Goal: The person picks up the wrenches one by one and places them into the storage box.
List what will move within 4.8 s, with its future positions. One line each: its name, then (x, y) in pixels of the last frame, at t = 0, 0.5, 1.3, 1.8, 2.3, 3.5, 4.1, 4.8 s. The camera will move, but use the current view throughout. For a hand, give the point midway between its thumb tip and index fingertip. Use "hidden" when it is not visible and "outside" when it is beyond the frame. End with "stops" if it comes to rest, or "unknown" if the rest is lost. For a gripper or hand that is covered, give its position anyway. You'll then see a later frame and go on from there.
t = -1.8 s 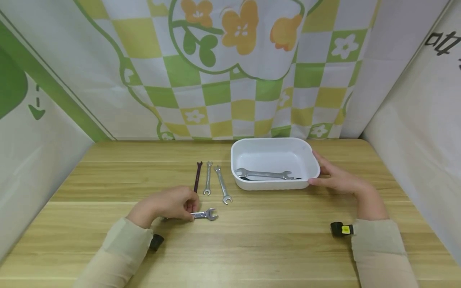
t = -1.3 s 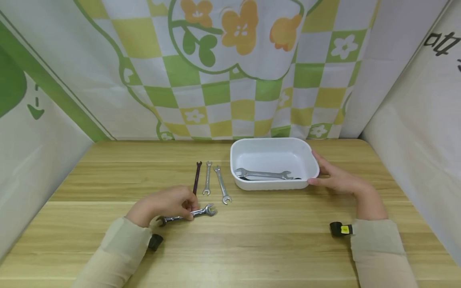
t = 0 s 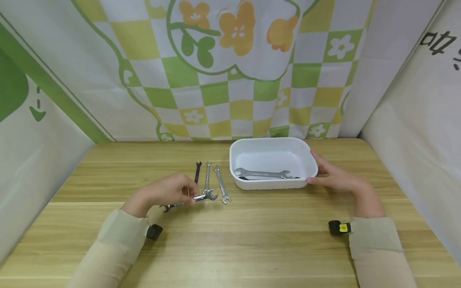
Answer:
large silver wrench: (189, 201) (196, 190) (215, 174) (233, 163) (250, 159) (257, 160) (259, 164) (259, 170)
left hand: (190, 201) (197, 190) (215, 175) (231, 165) (246, 161) (255, 160) (255, 164) (255, 169)

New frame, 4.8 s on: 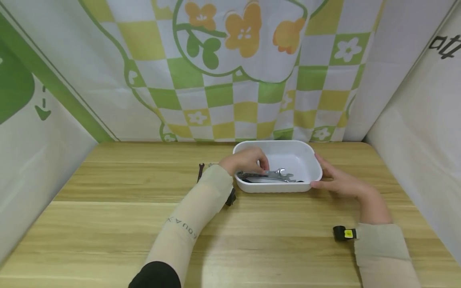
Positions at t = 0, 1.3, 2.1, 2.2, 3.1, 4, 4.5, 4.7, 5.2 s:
dark purple wrench: (200, 174) (200, 174) (200, 174) (200, 174) (200, 174) (200, 174) (200, 174) (200, 174) (203, 184)
left hand: (258, 172) (257, 173) (262, 171) (262, 170) (225, 161) (193, 170) (192, 178) (193, 182) (193, 185)

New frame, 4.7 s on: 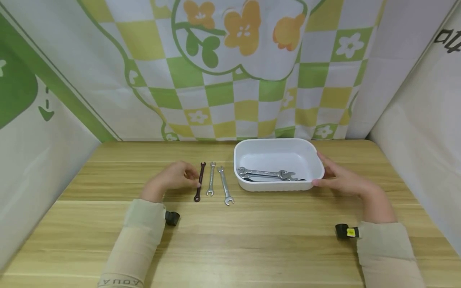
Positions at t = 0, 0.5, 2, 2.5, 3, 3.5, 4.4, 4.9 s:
dark purple wrench: (200, 182) (200, 183) (193, 178) (189, 178) (187, 178) (189, 175) (208, 161) (226, 154)
left hand: (194, 181) (194, 184) (187, 178) (184, 178) (184, 177) (184, 174) (201, 163) (217, 156)

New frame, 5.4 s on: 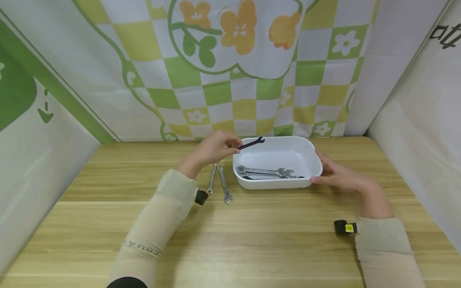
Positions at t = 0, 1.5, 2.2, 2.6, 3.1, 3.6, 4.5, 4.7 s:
dark purple wrench: (243, 146) (264, 160) (262, 166) stops
left hand: (234, 150) (256, 161) (254, 165) (253, 165) (253, 164) (255, 161) (206, 172) (206, 175)

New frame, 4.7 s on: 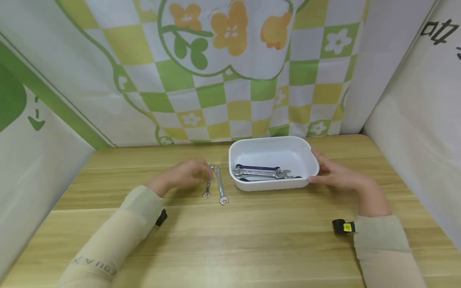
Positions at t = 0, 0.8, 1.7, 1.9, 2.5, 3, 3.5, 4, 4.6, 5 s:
small silver wrench: (209, 181) (205, 181) (198, 186) (196, 186) (196, 189) (197, 186) (198, 181) (198, 178) (196, 173) (200, 165)
left hand: (202, 178) (201, 183) (194, 187) (192, 187) (188, 189) (187, 186) (187, 181) (192, 179) (188, 175) (193, 169)

